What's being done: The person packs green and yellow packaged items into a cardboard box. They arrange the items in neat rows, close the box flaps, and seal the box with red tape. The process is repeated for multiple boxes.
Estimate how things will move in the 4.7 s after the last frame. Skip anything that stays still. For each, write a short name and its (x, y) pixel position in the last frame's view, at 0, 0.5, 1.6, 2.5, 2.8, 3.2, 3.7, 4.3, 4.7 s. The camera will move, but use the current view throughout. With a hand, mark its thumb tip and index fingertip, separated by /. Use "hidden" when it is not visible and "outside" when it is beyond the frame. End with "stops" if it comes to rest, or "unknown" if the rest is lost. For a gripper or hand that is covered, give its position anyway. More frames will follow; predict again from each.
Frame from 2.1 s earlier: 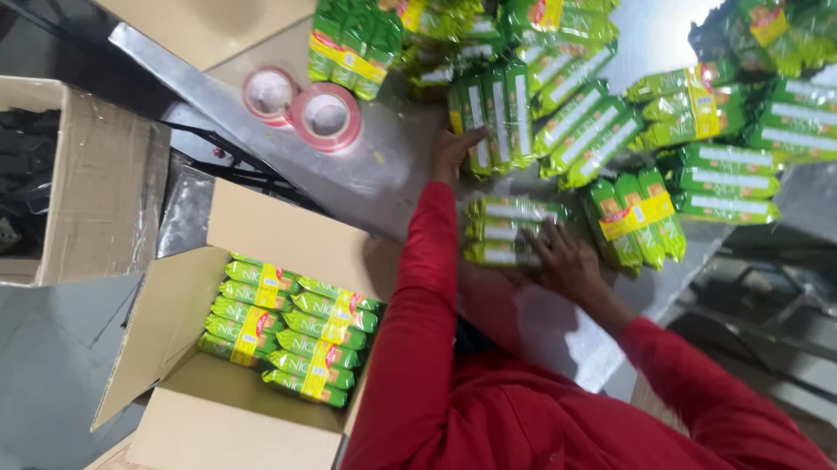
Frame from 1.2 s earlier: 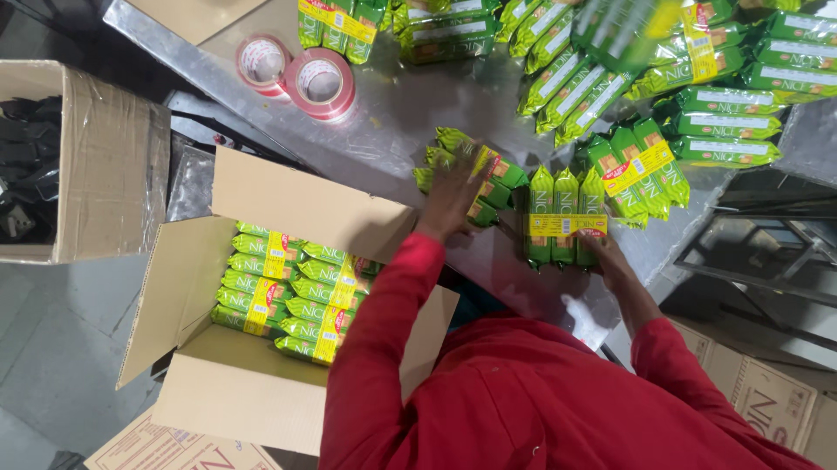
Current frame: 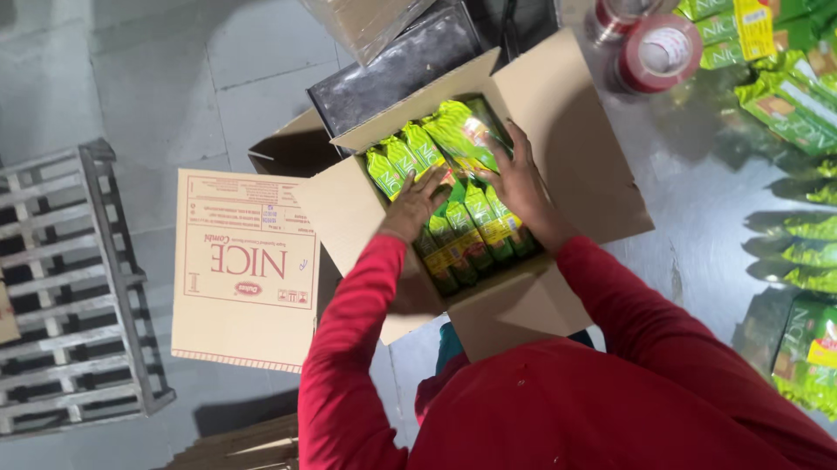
green and yellow biscuit bundle: (405, 167) (413, 177) (409, 196) (410, 193) (431, 168) stops
green and yellow biscuit bundle: (468, 137) (477, 151) (466, 165) (469, 167) (474, 147) stops
green and yellow biscuit bundle: hidden hidden hidden hidden hidden outside (781, 261) (758, 374) (475, 234)
green and yellow biscuit bundle: (811, 352) (811, 352) (811, 352) (811, 352) (811, 352) outside (753, 408) (768, 453) (587, 236)
left hand: (424, 207)/(451, 189) (436, 200)/(398, 180) (460, 201)/(411, 170) (459, 204)/(427, 172) (465, 182)/(427, 153) (808, 226)/outside (750, 301)/(766, 264) (739, 381)/(742, 329) (485, 283)/(446, 246)
right hand: (484, 172)/(492, 133) (476, 178)/(498, 129) (462, 186)/(470, 137) (462, 179)/(475, 136) (582, 248)/(593, 224) (800, 367)/outside (716, 438)/(761, 396) (764, 450)/(805, 460) (609, 275)/(653, 207)

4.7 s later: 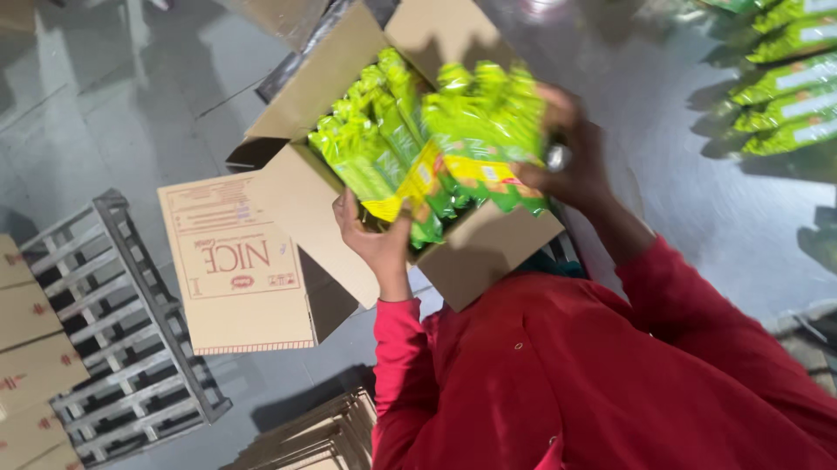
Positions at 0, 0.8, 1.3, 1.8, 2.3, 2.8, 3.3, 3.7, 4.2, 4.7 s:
green and yellow biscuit bundle: (382, 163) (388, 206) (403, 190) stops
green and yellow biscuit bundle: (487, 137) (447, 169) (450, 149) stops
green and yellow biscuit bundle: (791, 104) (791, 104) (745, 129) (640, 170) (622, 156) (640, 151) (673, 154) (694, 176) (362, 126) (350, 155)
green and yellow biscuit bundle: outside outside outside outside outside (734, 249) (727, 222) (772, 215) (461, 35) (396, 97)
left hand: (407, 205)/(366, 183) (414, 196)/(380, 175) (579, 151)/(578, 115) (645, 201)/(708, 127) (644, 149)/(624, 118) (750, 133)/(791, 128) (684, 170)/(700, 86) (692, 191)/(671, 128) (384, 164)/(332, 153) (367, 158)/(325, 156)
right hand: (520, 168)/(543, 93) (451, 185)/(428, 157) (741, 138)/(796, 119) (815, 169)/outside outside (777, 229)/(767, 187) (734, 222)/(779, 185) (775, 218)/(796, 205) (479, 85)/outside (402, 111)/(389, 61)

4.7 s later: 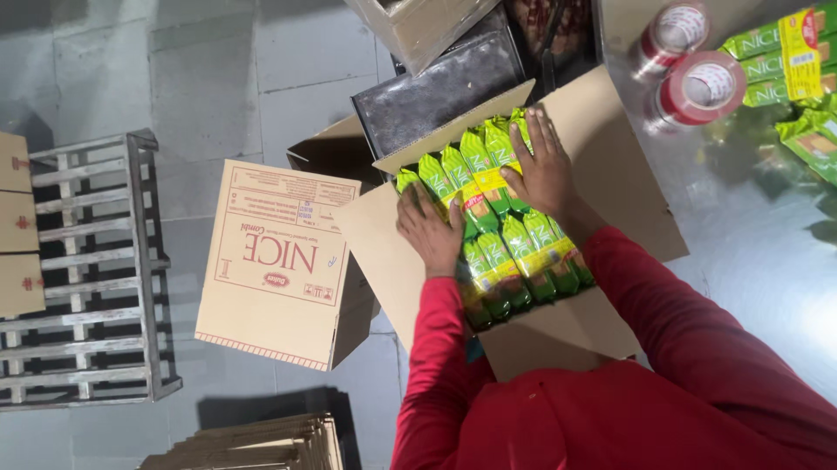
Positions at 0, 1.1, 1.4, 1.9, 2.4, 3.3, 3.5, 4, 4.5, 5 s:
cardboard box: (494, 222) (479, 187) (474, 186) (495, 217) (504, 214) (489, 242) (485, 252) (461, 226) (452, 242) (457, 247)
red tape roll: (702, 89) (702, 89) (702, 89) (702, 89) (702, 89) (702, 89) (702, 89) (702, 89) (685, 79) (548, 173)
green and yellow biscuit bundle: (438, 193) (425, 172) (425, 172) hidden hidden hidden hidden hidden hidden hidden
green and yellow biscuit bundle: (504, 159) (491, 139) (491, 139) hidden hidden hidden hidden hidden hidden hidden
left hand: (456, 203)/(415, 185) (506, 338)/(512, 317) (455, 263)/(434, 211) (484, 231)/(464, 200) (511, 262)/(483, 227) (442, 185)/(402, 172) (444, 201)/(402, 185) (467, 255)/(439, 198) (443, 164)/(382, 121) (451, 171)/(408, 140)
right hand: (504, 174)/(514, 128) (558, 328)/(539, 306) (506, 254)/(493, 219) (490, 232)/(496, 186) (534, 217)/(525, 188) (511, 229)/(509, 183) (504, 236)/(502, 199) (495, 205)/(495, 169) (635, 116)/(683, 69) (546, 221)/(551, 188)

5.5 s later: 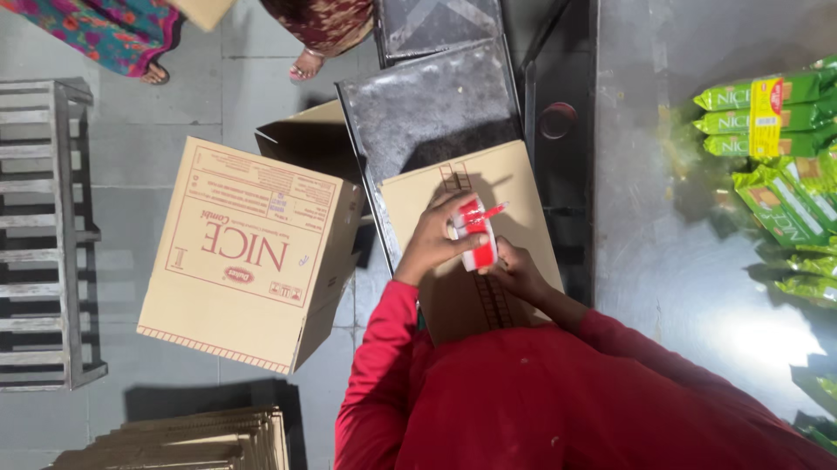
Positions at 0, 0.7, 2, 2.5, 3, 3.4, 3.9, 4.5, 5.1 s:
cardboard box: (471, 242) (471, 242) (477, 244) (484, 236) (492, 243) (482, 219) (474, 235) (485, 245) (478, 240)
red tape roll: (473, 234) (472, 239) (470, 212) (477, 209) (488, 216) (479, 207) (484, 259) (510, 337) (501, 324)
left hand: (479, 243)/(470, 201) (485, 245)/(483, 230) (450, 144)/(447, 143) (458, 161)/(450, 162) (458, 172)/(450, 165) (473, 137)/(468, 143) (496, 174)/(461, 159) (486, 149)/(461, 126) (510, 326)/(495, 313)
right hand: (482, 266)/(480, 251) (503, 238)/(492, 238) (473, 236)/(467, 223) (479, 224)/(476, 217) (491, 221)/(488, 217) (486, 217)/(481, 214) (496, 294)/(496, 284) (509, 327)/(516, 328) (503, 307)/(511, 306)

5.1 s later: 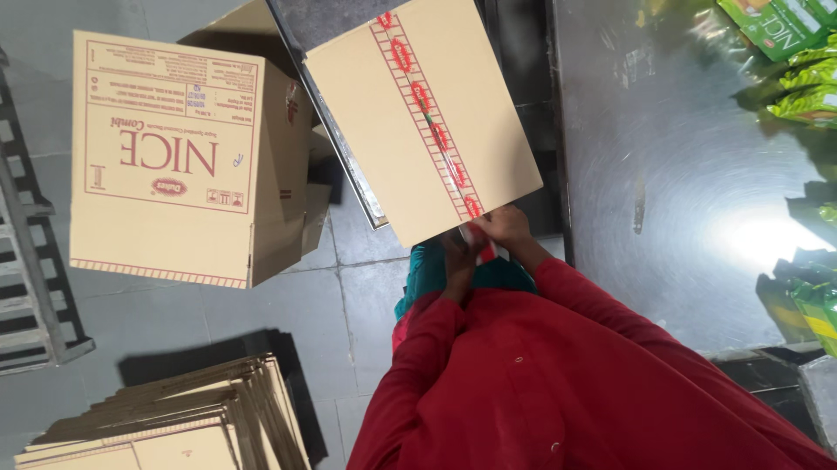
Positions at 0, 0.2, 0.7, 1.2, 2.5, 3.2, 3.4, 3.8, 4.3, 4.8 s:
cardboard box: (421, 115) (421, 115) (421, 115) (421, 115) (445, 143) outside outside outside stops
cardboard box printed NICE: (183, 159) (183, 159) (183, 159) (183, 159) (183, 159) (183, 159) (183, 159) (176, 174) (149, 151) (444, 50)
red tape roll: (476, 240) (477, 231) (474, 251) (470, 241) (663, 87) stops
left hand: (482, 236)/(465, 225) (476, 211)/(470, 204) (481, 223)/(478, 214) (483, 250)/(483, 241) (378, 215)/(405, 203) outside outside (173, 267)/(167, 276) (212, 169)/(209, 166) (382, 63)/(341, 65)
right hand: (473, 216)/(483, 216) (487, 225)/(490, 215) (471, 230)/(473, 231) (499, 226)/(484, 212) (551, 175)/(562, 164) outside outside outside (349, 45)/(339, 67) (523, 58)/(524, 29)

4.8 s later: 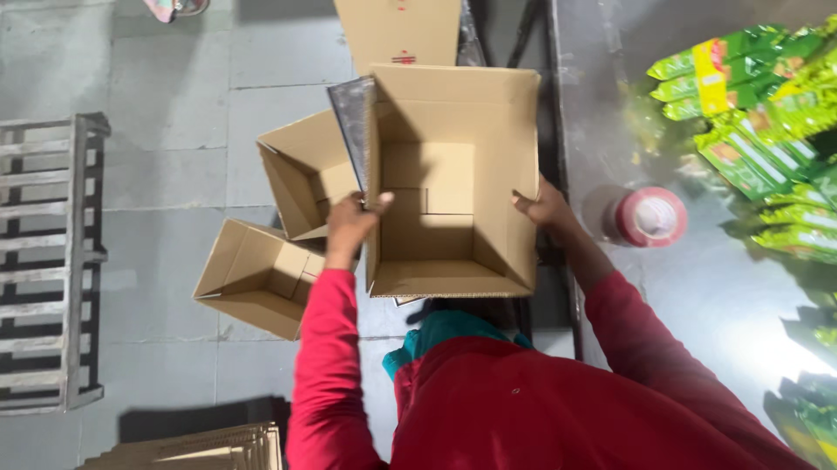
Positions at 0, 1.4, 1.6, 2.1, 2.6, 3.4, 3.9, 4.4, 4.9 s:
cardboard box printed NICE: (451, 183) (443, 122) (428, 105) (466, 144) stops
green and yellow biscuit bundle: hidden outside outside (836, 391) (777, 429) (745, 354) (728, 346) outside (465, 147)
green and yellow biscuit bundle: hidden outside outside outside (792, 339) (742, 398) (712, 411) (742, 408) (491, 116)
left hand: (394, 199)/(363, 195) (426, 240)/(416, 226) (427, 233)/(414, 220) (766, 359)/(785, 320) (747, 335)/(802, 331) (651, 335)/(659, 283) (647, 323)/(663, 287) (708, 350)/(710, 291) (458, 178)/(410, 163)
right hand: (514, 198)/(517, 173) (451, 236)/(442, 223) (599, 257)/(618, 245) (759, 385)/(802, 391) (677, 432)/(705, 408) (746, 413)/(757, 383) (730, 406)/(761, 399) (733, 412)/(759, 420) (497, 155)/(528, 101)

